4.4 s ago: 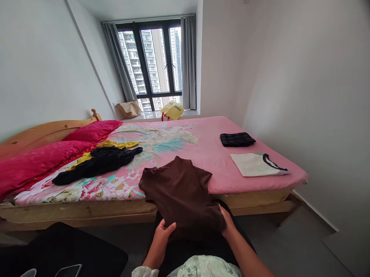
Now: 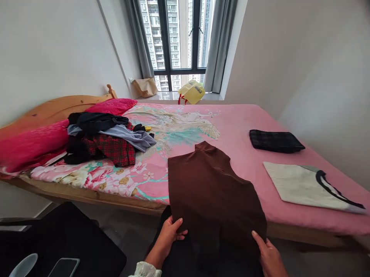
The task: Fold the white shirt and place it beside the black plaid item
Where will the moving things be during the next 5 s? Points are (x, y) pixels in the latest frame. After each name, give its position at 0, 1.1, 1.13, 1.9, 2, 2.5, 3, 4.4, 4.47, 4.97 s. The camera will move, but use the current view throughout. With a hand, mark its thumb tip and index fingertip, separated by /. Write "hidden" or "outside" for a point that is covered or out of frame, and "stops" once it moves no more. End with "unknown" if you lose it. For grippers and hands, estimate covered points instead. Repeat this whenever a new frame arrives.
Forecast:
brown short-sleeved shirt: (213, 196) (213, 195) (214, 196) (213, 198) (214, 199) (214, 203) (213, 204) hidden hidden (277, 231)
left hand: (184, 217)/(182, 217) (187, 234)/(183, 228) (187, 233)/(184, 227) (187, 231)/(186, 231) (187, 234)/(185, 231) (187, 245)/(185, 234) (188, 244)/(185, 235) unknown
right hand: (254, 234)/(253, 232) (267, 240)/(262, 244) (267, 239)/(262, 244) (268, 240)/(267, 243) (268, 239)/(266, 241) (271, 249)/(270, 254) (270, 254)/(267, 256) unknown

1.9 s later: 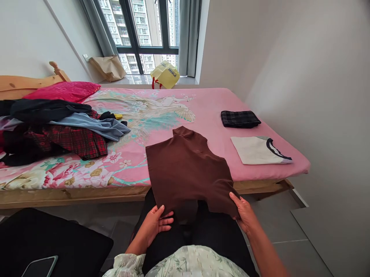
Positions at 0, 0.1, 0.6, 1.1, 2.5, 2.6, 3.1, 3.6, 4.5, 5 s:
brown short-sleeved shirt: (188, 173) (188, 174) (188, 176) (187, 176) hidden hidden (212, 168) (187, 168) (187, 163) (185, 163)
left hand: (166, 205)/(166, 206) (166, 207)/(165, 206) (167, 215)/(165, 208) (168, 215)/(165, 209) unknown
right hand: (229, 193)/(229, 196) (228, 193)/(228, 195) (230, 199)/(230, 203) (230, 203)/(229, 206) unknown

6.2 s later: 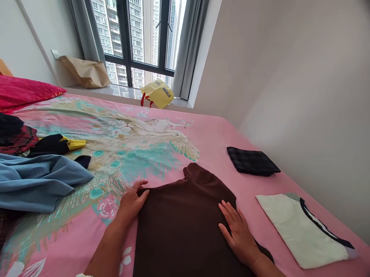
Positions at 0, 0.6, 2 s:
brown short-sleeved shirt: (188, 227) (183, 227) (198, 249)
left hand: (148, 190)/(147, 182) (148, 191)/(150, 186) (160, 202)/(158, 185)
right hand: (221, 224)/(219, 206) (198, 164)/(199, 165) (246, 230)/(243, 212)

